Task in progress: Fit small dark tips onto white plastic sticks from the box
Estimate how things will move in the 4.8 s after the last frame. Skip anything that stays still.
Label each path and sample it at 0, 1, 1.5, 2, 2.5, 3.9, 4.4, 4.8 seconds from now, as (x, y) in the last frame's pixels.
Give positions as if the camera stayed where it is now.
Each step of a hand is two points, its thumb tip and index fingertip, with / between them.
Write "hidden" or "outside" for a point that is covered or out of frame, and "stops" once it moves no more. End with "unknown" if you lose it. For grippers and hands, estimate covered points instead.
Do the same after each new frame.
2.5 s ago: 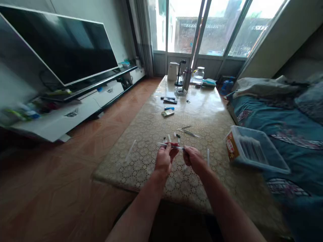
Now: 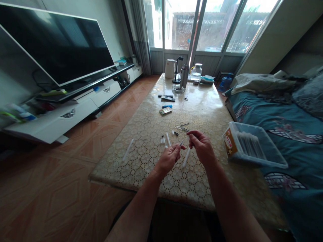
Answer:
white plastic pen barrel: (178, 147) (183, 148) (190, 140) (266, 129) hidden hidden hidden hidden
white plastic pen barrel: (169, 140) (169, 140) (169, 140) (169, 140) (169, 140) (171, 137) (159, 144) (166, 146)
left hand: (181, 145)/(185, 150) (186, 150)/(188, 154) (191, 151)/(187, 142) (186, 149)/(179, 138) (161, 142)/(157, 139) (164, 143)/(161, 141) (163, 142)/(163, 141) (168, 139)/(171, 139)
right hand: (190, 135)/(188, 135) (184, 139)/(185, 143) (186, 143)/(186, 141) (264, 122)/(275, 110) (250, 128)/(258, 121) (172, 143)/(173, 142) (182, 133)/(179, 134) (185, 134)/(184, 133)

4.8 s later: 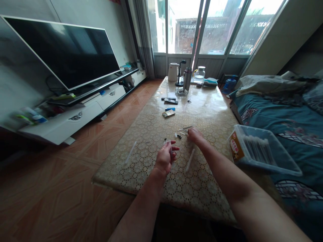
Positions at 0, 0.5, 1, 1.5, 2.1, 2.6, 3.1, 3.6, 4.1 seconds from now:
white plastic pen barrel: (169, 149) (176, 148) (175, 148) (169, 144) (175, 145) stops
thin pen refill: (188, 134) (182, 137) (179, 138) hidden hidden hidden hidden hidden hidden
left hand: (171, 142)/(174, 143) (181, 148)/(181, 147) (181, 147)/(182, 146) (174, 142)/(171, 134) (180, 145)/(180, 143) (180, 145)/(182, 142) (180, 146)/(183, 143) (180, 146)/(182, 143) (180, 147)/(184, 146)
right hand: (188, 137)/(187, 136) (181, 130)/(181, 126) (178, 131)/(181, 129) (182, 138)/(179, 138) (182, 137)/(180, 135) (181, 140)/(179, 139) (179, 135)/(185, 143) (179, 140)/(181, 142) (179, 142)/(181, 143)

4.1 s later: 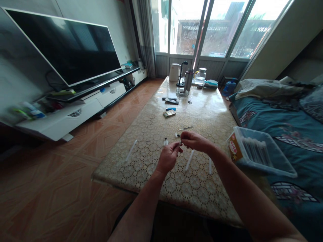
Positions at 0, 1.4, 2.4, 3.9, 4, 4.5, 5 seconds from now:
white plastic pen barrel: (179, 143) (155, 147) (168, 152) (196, 142) (219, 136) (260, 146) hidden
left hand: (181, 146)/(184, 145) (153, 140)/(154, 138) (150, 136)/(154, 146) (170, 136)/(174, 136) (169, 137)/(172, 136) (162, 138)/(163, 137) (156, 139)/(156, 137)
right hand: (180, 142)/(182, 143) (168, 143)/(166, 141) (176, 156)/(179, 157) (211, 144)/(210, 142) (238, 139)/(240, 137) (261, 132)/(267, 130) (230, 128)/(229, 123)

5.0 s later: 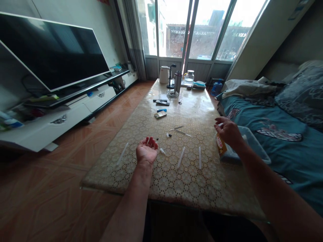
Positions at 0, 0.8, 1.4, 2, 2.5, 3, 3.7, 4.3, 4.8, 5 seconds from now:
white plastic pen barrel: (181, 157) (181, 157) (181, 157) (175, 152) (157, 144) (157, 145) (170, 154) (151, 147) stops
thin pen refill: (184, 133) (181, 133) (183, 147) (178, 148) (176, 152) (175, 153) hidden hidden hidden hidden
left hand: (146, 140)/(147, 138) (143, 140)/(144, 139) (147, 140)/(148, 139) (176, 150)/(175, 148) (153, 142)/(153, 142) (154, 141)/(153, 143) (169, 150)/(168, 151) (148, 146)/(150, 146) (145, 144)/(147, 144) (146, 144)/(148, 142)
right hand: (215, 125)/(214, 120) (185, 135)/(183, 135) (181, 151)/(184, 153) (173, 153)/(176, 156) (178, 155)/(180, 155) (178, 156)/(180, 155) (179, 144)/(177, 146) (172, 153)/(171, 154) (171, 137)/(170, 135) (170, 135)/(169, 135)

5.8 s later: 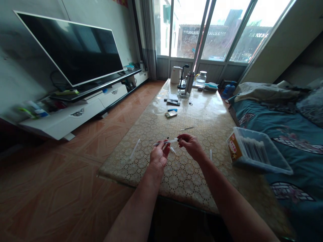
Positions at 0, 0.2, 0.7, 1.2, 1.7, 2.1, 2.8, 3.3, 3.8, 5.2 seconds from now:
white plastic pen barrel: (166, 143) (166, 143) (166, 141) (166, 141) (163, 141) (162, 140) (155, 147) (172, 148) (175, 149) (246, 145)
translucent white pen cap: (173, 150) (173, 150) (173, 150) (173, 150) (173, 150) (173, 150) (173, 148) (176, 142) (177, 143) hidden
left hand: (163, 142)/(161, 142) (163, 142)/(161, 142) (162, 141)/(160, 141) (162, 140)/(160, 140) (160, 140)/(158, 140) (160, 137)/(157, 137) (154, 141)/(155, 141) (175, 147)/(178, 148) (177, 148)/(180, 151) (202, 156)/(196, 148)
right hand: (179, 140)/(177, 139) (178, 140)/(177, 140) (176, 141)/(176, 142) (176, 140)/(179, 146) (175, 137)/(177, 147) (173, 135)/(176, 145) (172, 150)/(170, 148) (176, 137)/(179, 137) (176, 139)/(179, 141) (256, 132)/(257, 135)

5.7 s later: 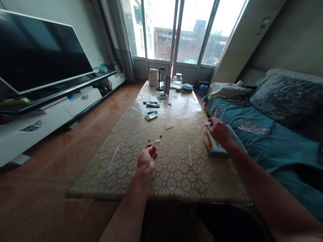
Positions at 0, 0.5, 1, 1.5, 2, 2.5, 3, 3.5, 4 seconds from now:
white plastic pen barrel: (190, 155) (190, 155) (190, 155) (178, 153) (167, 149) (166, 148) (150, 147) (139, 145) (143, 143)
thin pen refill: (168, 128) (166, 129) (181, 133) (186, 154) (196, 142) (187, 142) (154, 143) hidden hidden
small dark pen tip: (161, 136) (161, 136) (161, 136) (161, 136) (161, 136) (161, 136) (161, 136) (160, 135) (153, 137)
left hand: (153, 149)/(150, 146) (147, 148)/(144, 146) (150, 149)/(148, 146) (177, 151)/(175, 150) (160, 149)/(160, 149) (158, 148)/(158, 149) (145, 147)/(143, 148) (135, 148)/(134, 148) (138, 148)/(135, 149)
right hand: (206, 126)/(206, 123) (168, 130)/(164, 130) (182, 135)/(181, 134) (179, 157)/(180, 158) (196, 138)/(190, 141) (189, 139)/(185, 143) (160, 142)/(155, 138) (161, 137)/(160, 137) (153, 137)/(154, 135)

